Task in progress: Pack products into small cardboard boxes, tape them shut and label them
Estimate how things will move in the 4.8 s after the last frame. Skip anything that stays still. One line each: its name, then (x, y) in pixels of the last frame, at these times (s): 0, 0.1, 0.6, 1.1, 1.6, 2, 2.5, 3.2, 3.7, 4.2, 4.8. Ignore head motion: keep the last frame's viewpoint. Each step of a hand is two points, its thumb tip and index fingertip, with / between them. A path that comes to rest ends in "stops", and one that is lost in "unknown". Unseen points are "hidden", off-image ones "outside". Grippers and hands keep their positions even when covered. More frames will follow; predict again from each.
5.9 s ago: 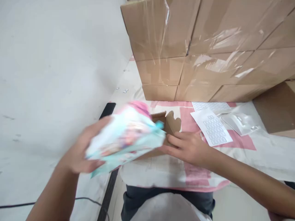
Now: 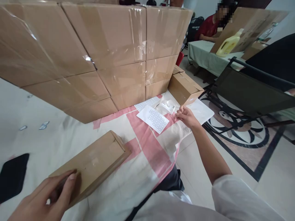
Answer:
small cardboard box: hidden hidden (65, 183) (72, 176) (81, 169) (85, 166) (87, 167) (89, 169) stops
white sheet of label stickers: (153, 118) (153, 118) (153, 118) (153, 118) (153, 118) (153, 118) (153, 118) (150, 120) (149, 122) (148, 124) (147, 125)
strip of clear tape: (176, 115) (172, 118) (129, 155) (41, 219) (65, 186) (71, 183) (71, 181) (65, 186) stops
right hand: (175, 114)/(182, 112) (173, 117)/(180, 115) (131, 155)/(147, 150) (101, 159)/(90, 149) (100, 158)/(90, 148) (101, 157)/(91, 148) (100, 157)/(93, 148) (157, 121)/(158, 112) (156, 119)/(158, 124) (157, 120)/(158, 125) (158, 122)/(160, 125)

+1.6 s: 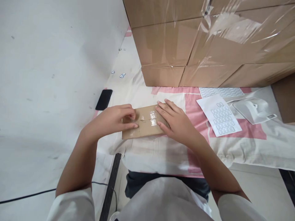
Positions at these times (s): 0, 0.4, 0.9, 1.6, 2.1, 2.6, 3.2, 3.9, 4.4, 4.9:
small cardboard box: (147, 122) (146, 121) (146, 122) (146, 124) (146, 124) (146, 124) (146, 124) (146, 124) (154, 124) outside
white sheet of label stickers: (219, 115) (219, 115) (219, 115) (208, 114) (210, 117) (209, 118) (206, 118) (225, 111) stops
strip of clear tape: (132, 125) (133, 125) (133, 124) (131, 124) (131, 124) (131, 124) (131, 124) (131, 124) (142, 116) hidden
small white label sticker: hidden hidden hidden hidden hidden hidden (223, 119) (229, 122) hidden hidden
left hand: (139, 125)/(131, 123) (137, 114)/(133, 111) (138, 117)/(135, 114) (233, 155)/(237, 156) (227, 122)/(225, 112) (225, 119)/(226, 117) (220, 114)/(220, 118) (206, 158)/(210, 156) (126, 125)/(129, 112) outside
right hand: (158, 121)/(153, 109) (158, 122)/(154, 109) (158, 121)/(154, 110) (221, 121)/(230, 112) (231, 120)/(228, 127) (229, 121)/(227, 127) (227, 124)/(229, 129) (220, 116)/(216, 118) (194, 131)/(187, 130) outside

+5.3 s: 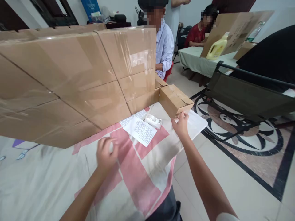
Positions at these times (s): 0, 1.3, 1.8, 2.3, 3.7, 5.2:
small cardboard box with torn seam: hidden outside outside (22, 211) (30, 219) (29, 208)
purple tissue pack: (23, 144) outside outside outside (62, 196) (55, 203)
left hand: (115, 143)/(117, 141) outside outside unknown
right hand: (172, 119)/(181, 110) outside outside (77, 204)/(47, 214) (71, 216)/outside (64, 215)/(60, 219)

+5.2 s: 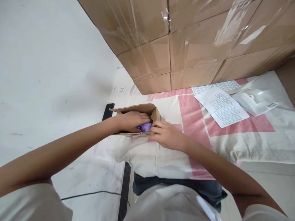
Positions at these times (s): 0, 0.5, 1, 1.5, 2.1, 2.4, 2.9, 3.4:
small cardboard box with torn seam: (136, 120) (136, 125) (137, 128) (138, 123) (140, 123) (146, 114) (149, 108) (148, 106)
left hand: (144, 129)/(152, 124) (146, 127)/(149, 128) (118, 135)/(123, 129) (120, 140)/(123, 122) (138, 136)/(136, 121) (144, 125)/(144, 111) (149, 118)/(147, 103) (149, 118)/(146, 103)
right hand: (151, 137)/(148, 137) (153, 136)/(148, 140) (158, 141)/(163, 145) (158, 139)/(152, 125) (181, 127)/(176, 123) (283, 112)/(284, 106) (257, 105)/(265, 102) (266, 103)/(286, 106)

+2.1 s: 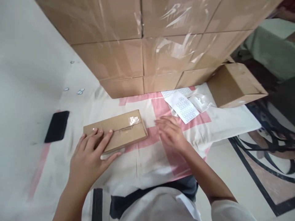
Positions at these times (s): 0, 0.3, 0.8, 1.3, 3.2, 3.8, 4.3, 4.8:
small cardboard box with torn seam: (115, 133) (122, 120) (125, 113) (124, 111) hidden (127, 108) (126, 109) (124, 112)
strip of clear tape: hidden hidden hidden hidden hidden (210, 105) (212, 115) (184, 128)
left hand: (113, 148)/(109, 131) (119, 133)/(118, 118) (125, 125)/(122, 108) (126, 125)/(121, 109) unknown
right hand: (160, 130)/(155, 126) (215, 108)/(214, 105) (202, 104)/(205, 102) (206, 103)/(214, 105) (210, 105)/(216, 111) (207, 107)/(217, 111) (226, 114)/(222, 123) (195, 134)/(193, 139)

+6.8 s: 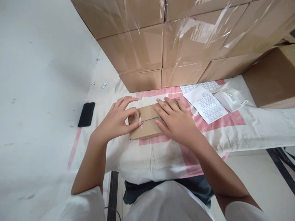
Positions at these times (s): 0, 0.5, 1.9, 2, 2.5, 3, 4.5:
white sheet of label stickers: (206, 104) (206, 104) (204, 130) (206, 129) (203, 128) stops
left hand: (140, 123)/(136, 119) (143, 126)/(139, 105) unknown
right hand: (157, 120)/(153, 107) (157, 118)/(153, 106) (221, 131)/(228, 123) (222, 134)/(228, 128) (219, 144)/(220, 138) (217, 147)/(217, 143) (215, 151)/(218, 152)

